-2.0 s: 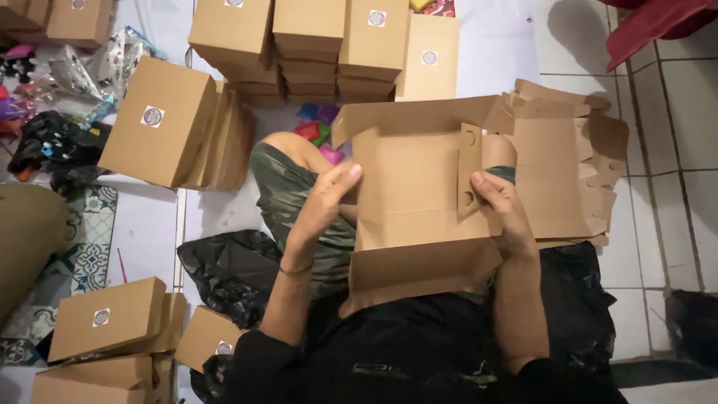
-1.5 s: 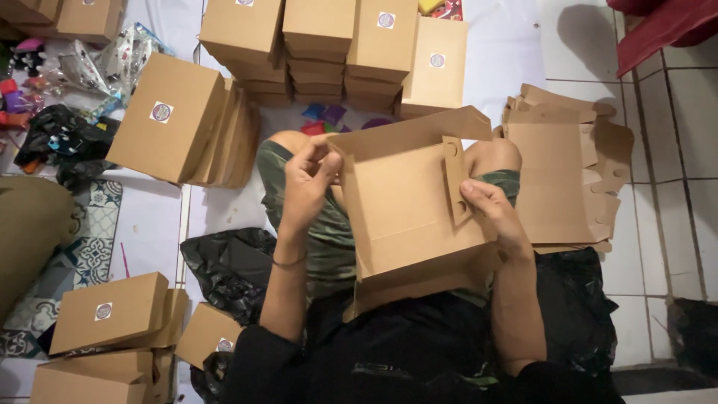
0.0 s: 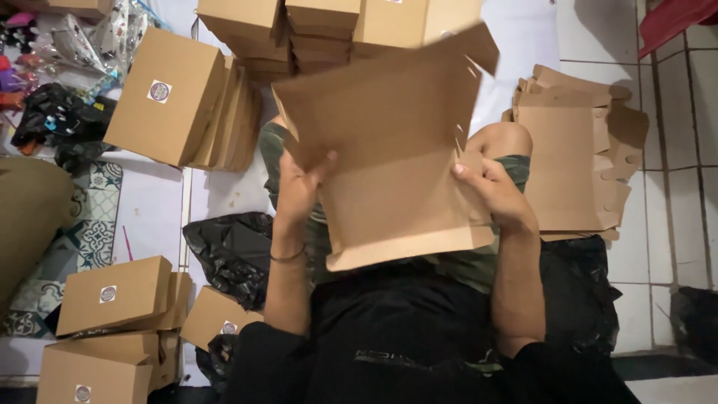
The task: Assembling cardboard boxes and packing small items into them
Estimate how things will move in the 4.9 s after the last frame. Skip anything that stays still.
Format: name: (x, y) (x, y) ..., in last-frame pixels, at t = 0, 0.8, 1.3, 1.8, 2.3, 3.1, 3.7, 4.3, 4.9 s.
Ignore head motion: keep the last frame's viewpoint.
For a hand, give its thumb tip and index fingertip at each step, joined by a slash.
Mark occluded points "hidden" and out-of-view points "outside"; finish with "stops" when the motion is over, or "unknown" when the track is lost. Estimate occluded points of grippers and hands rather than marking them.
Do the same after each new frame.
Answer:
brown cardboard folding box: (387, 157) (360, 133) (379, 126) (428, 166) (424, 182) (421, 193) (404, 178) (373, 176) (379, 170)
left hand: (330, 158)/(320, 128) (306, 152)/(303, 140) (350, 178)/(328, 158) (317, 191)/(367, 177) (374, 172)/(386, 157) (350, 184)/(371, 173) (257, 167)/(277, 139) (429, 137)/(446, 164) (433, 149)/(440, 149)
right hand: (458, 169)/(458, 177) (529, 164)/(476, 179) (488, 156)/(449, 172) (470, 152)/(459, 176) (439, 177)/(440, 196) (497, 142)/(502, 115) (503, 133)/(500, 130) (477, 161)/(476, 157) (470, 169)/(479, 170)

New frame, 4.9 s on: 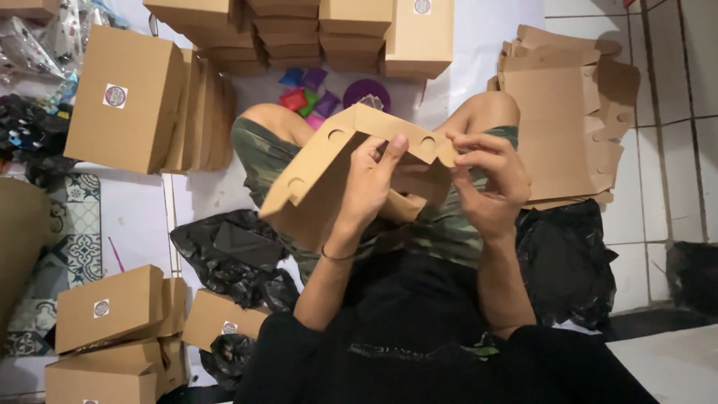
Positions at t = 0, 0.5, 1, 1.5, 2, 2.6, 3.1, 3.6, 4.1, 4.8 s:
brown cardboard folding box: (353, 163) (357, 163) (356, 161) (355, 169) (365, 184) (425, 183) (399, 206) (372, 190) (367, 200) (358, 200)
left hand: (408, 136)/(416, 134) (402, 135)/(410, 140) (397, 134)/(403, 130) (411, 137)/(397, 124) (450, 186)/(440, 167) (392, 196)/(400, 158) (365, 175)/(375, 122) (379, 201)/(366, 153) (379, 208)/(378, 188) (376, 216)/(385, 200)
right hand: (446, 155)/(455, 155) (447, 153)/(451, 156) (449, 155)/(455, 157) (443, 152)/(441, 154) (459, 123)/(453, 140) (458, 139)/(462, 147) (420, 171)/(407, 140) (409, 195)/(408, 179) (406, 210)/(416, 197) (402, 225)/(406, 206)

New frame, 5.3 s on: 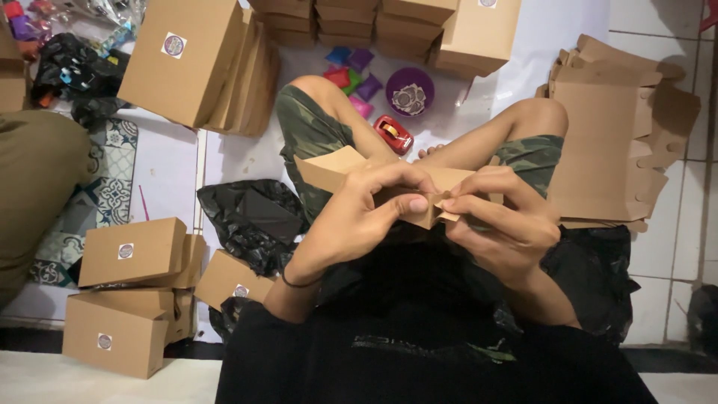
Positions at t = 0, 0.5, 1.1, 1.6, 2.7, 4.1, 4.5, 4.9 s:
brown cardboard folding box: (404, 191) (409, 186) (412, 189) (443, 203) (474, 211) (464, 155) (491, 116) (490, 145)
left hand: (430, 203)/(435, 193) (433, 195)/(436, 191) (449, 229)/(442, 191) (458, 253)/(481, 232) (486, 166)/(507, 144) (390, 79)/(386, 74) (464, 83)/(465, 59) (592, 78)/(584, 55)
right hand: (433, 209)/(449, 206) (452, 196)/(460, 191) (449, 196)/(461, 191) (481, 236)/(466, 230) (460, 170)/(448, 151) (552, 70)/(566, 44) (600, 66)/(603, 45) (561, 102)/(565, 76)

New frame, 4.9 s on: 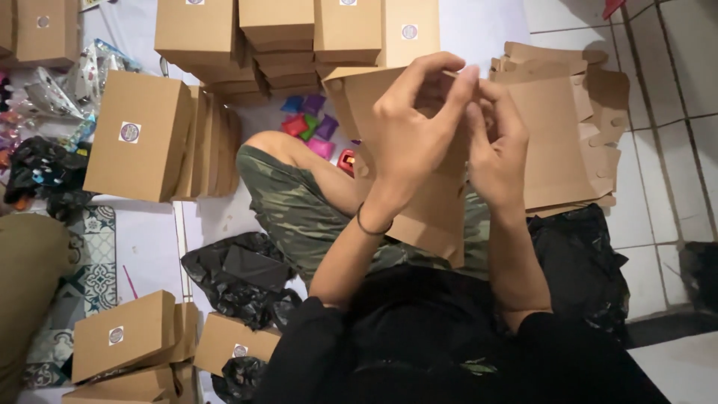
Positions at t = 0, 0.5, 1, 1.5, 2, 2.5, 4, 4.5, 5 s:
brown cardboard folding box: (415, 157) (416, 167) (417, 172) (415, 172) (411, 176) (408, 172) (399, 166) (391, 167) (387, 173)
left hand: (472, 83)/(463, 65) (430, 118)/(408, 96) (427, 130)/(427, 124) (425, 135)/(425, 128) (415, 149)/(420, 143) (414, 152)/(420, 143) (381, 114)/(385, 127) (412, 152)/(398, 147) (439, 165)/(416, 173)
right hand: (467, 106)/(465, 83) (453, 112)/(457, 104) (437, 126)/(445, 119) (433, 134)/(443, 120) (416, 157)/(430, 141) (417, 158)/(430, 144) (436, 203)/(458, 163) (435, 173)/(440, 172) (450, 161)/(450, 162)

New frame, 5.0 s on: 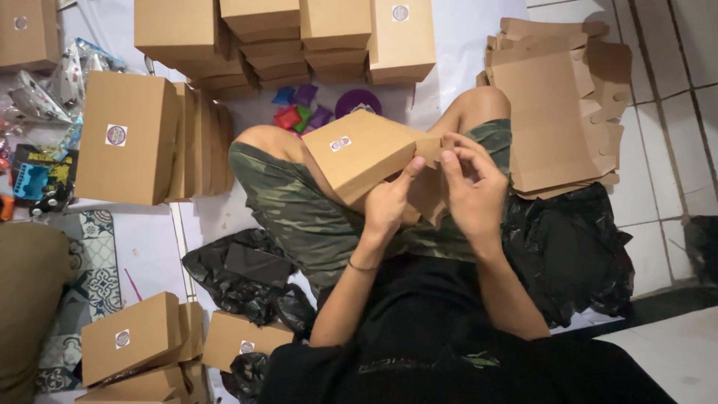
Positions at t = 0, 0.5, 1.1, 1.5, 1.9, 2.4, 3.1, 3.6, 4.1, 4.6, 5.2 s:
brown cardboard folding box: (379, 166) (376, 164) (364, 170) (358, 191) (354, 185) (349, 198) (378, 166) (381, 155) (384, 153) (385, 154) (371, 159)
left hand: (432, 157)/(410, 165) (424, 170)/(422, 185) (426, 185)/(421, 155) (424, 173)/(426, 165) (425, 174)/(427, 150) (410, 180)/(402, 152) (444, 178)/(420, 134) (425, 169)/(410, 131) (480, 210)/(459, 162) (450, 189)/(450, 170) (433, 185)/(435, 173)
right hand: (443, 152)/(443, 153) (434, 157)/(440, 153) (439, 158)/(442, 147) (449, 166)/(445, 155) (440, 170)/(438, 160) (423, 186)/(432, 176) (457, 156)/(421, 122) (429, 183)/(443, 161) (482, 148)/(479, 150) (476, 144)/(475, 161) (450, 142)/(450, 160)

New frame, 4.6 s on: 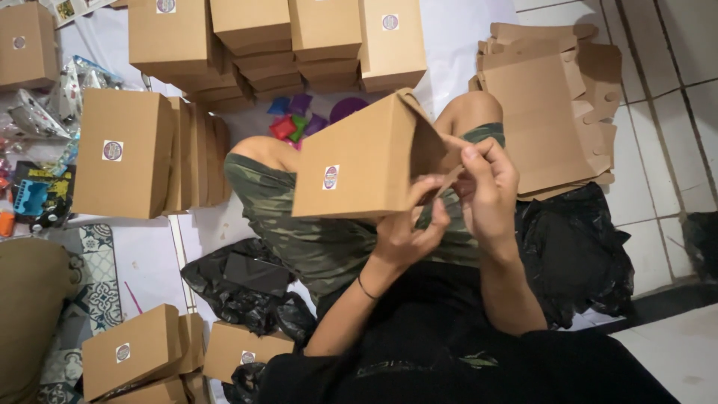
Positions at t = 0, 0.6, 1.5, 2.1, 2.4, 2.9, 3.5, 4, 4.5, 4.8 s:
brown cardboard folding box: (379, 159) (366, 164) (360, 164) (359, 168) (360, 174) (353, 160) (346, 164) (350, 144) (313, 184) (300, 179)
left hand: (445, 192)/(444, 174) (427, 188)/(429, 177) (429, 189)/(408, 162) (432, 193)/(399, 159) (438, 193)/(406, 155) (422, 182)/(409, 148) (410, 171)/(406, 157) (367, 240)/(374, 228) (372, 220)/(374, 207) (364, 215)/(367, 200)
right hand: (469, 147)/(469, 164) (444, 146)/(444, 163) (419, 167)/(425, 170) (421, 172)/(422, 176) (423, 173)/(422, 175) (419, 160)/(415, 147) (420, 159)/(415, 154) (463, 124)/(464, 122) (371, 146)/(364, 124) (377, 214)/(364, 189)

